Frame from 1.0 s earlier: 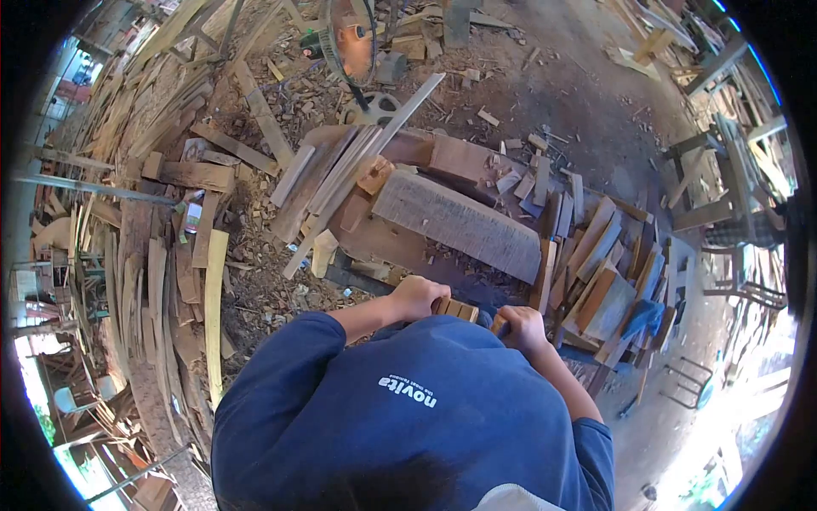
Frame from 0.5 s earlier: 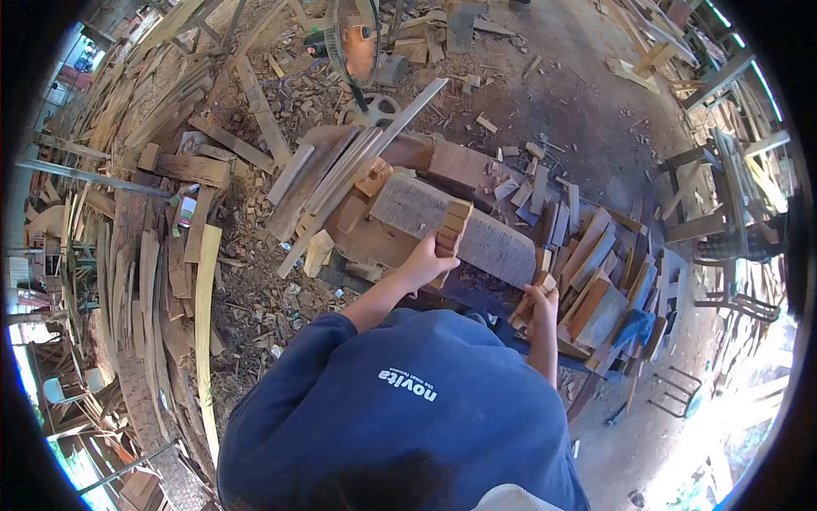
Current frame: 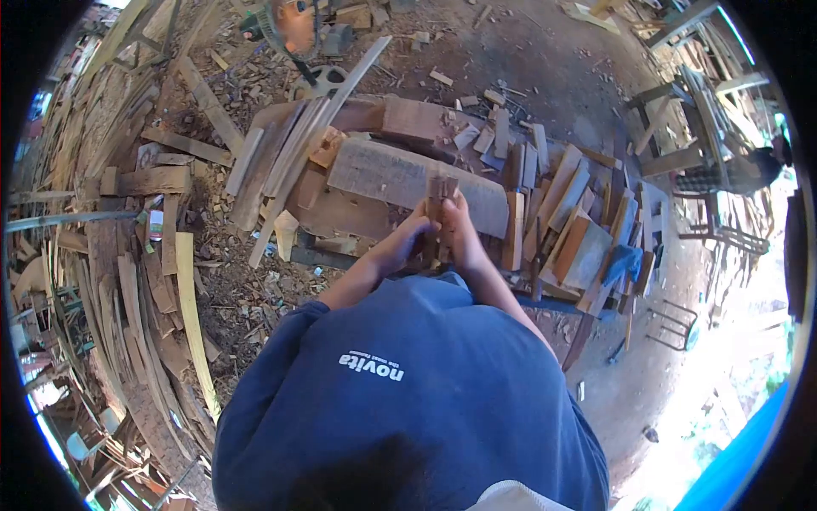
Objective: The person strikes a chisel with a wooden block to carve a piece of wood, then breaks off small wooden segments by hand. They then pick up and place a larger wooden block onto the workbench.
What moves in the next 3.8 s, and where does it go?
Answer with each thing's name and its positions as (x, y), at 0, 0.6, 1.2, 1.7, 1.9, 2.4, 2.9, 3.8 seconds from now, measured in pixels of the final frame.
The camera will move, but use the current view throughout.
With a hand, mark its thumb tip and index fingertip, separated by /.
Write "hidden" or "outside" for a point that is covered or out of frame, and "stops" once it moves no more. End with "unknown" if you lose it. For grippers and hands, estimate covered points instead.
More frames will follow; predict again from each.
small notched wooden piece: (435, 202) (433, 201) (252, 149) (252, 148) (252, 156) stops
short wooden strip: (449, 204) (450, 211) (265, 148) (261, 150) (258, 159) stops
large square wooden block: (582, 253) (582, 253) (582, 253) (582, 253) (582, 253) (586, 256) (590, 253) (537, 207)
left hand: (430, 223)/(445, 197) (445, 237)/(449, 224) (271, 160)/(254, 152) (280, 163)/(251, 142) (289, 180)/(261, 169) (396, 214)/(393, 186) (433, 260)/(435, 230) (511, 211)/(493, 199)
right hand: (458, 199)/(439, 189) (469, 209)/(461, 191) (465, 304)/(472, 299) (473, 335)/(477, 334) (502, 320)/(506, 318) (585, 275)/(579, 275) (588, 266)/(581, 265) (516, 247)/(521, 229)

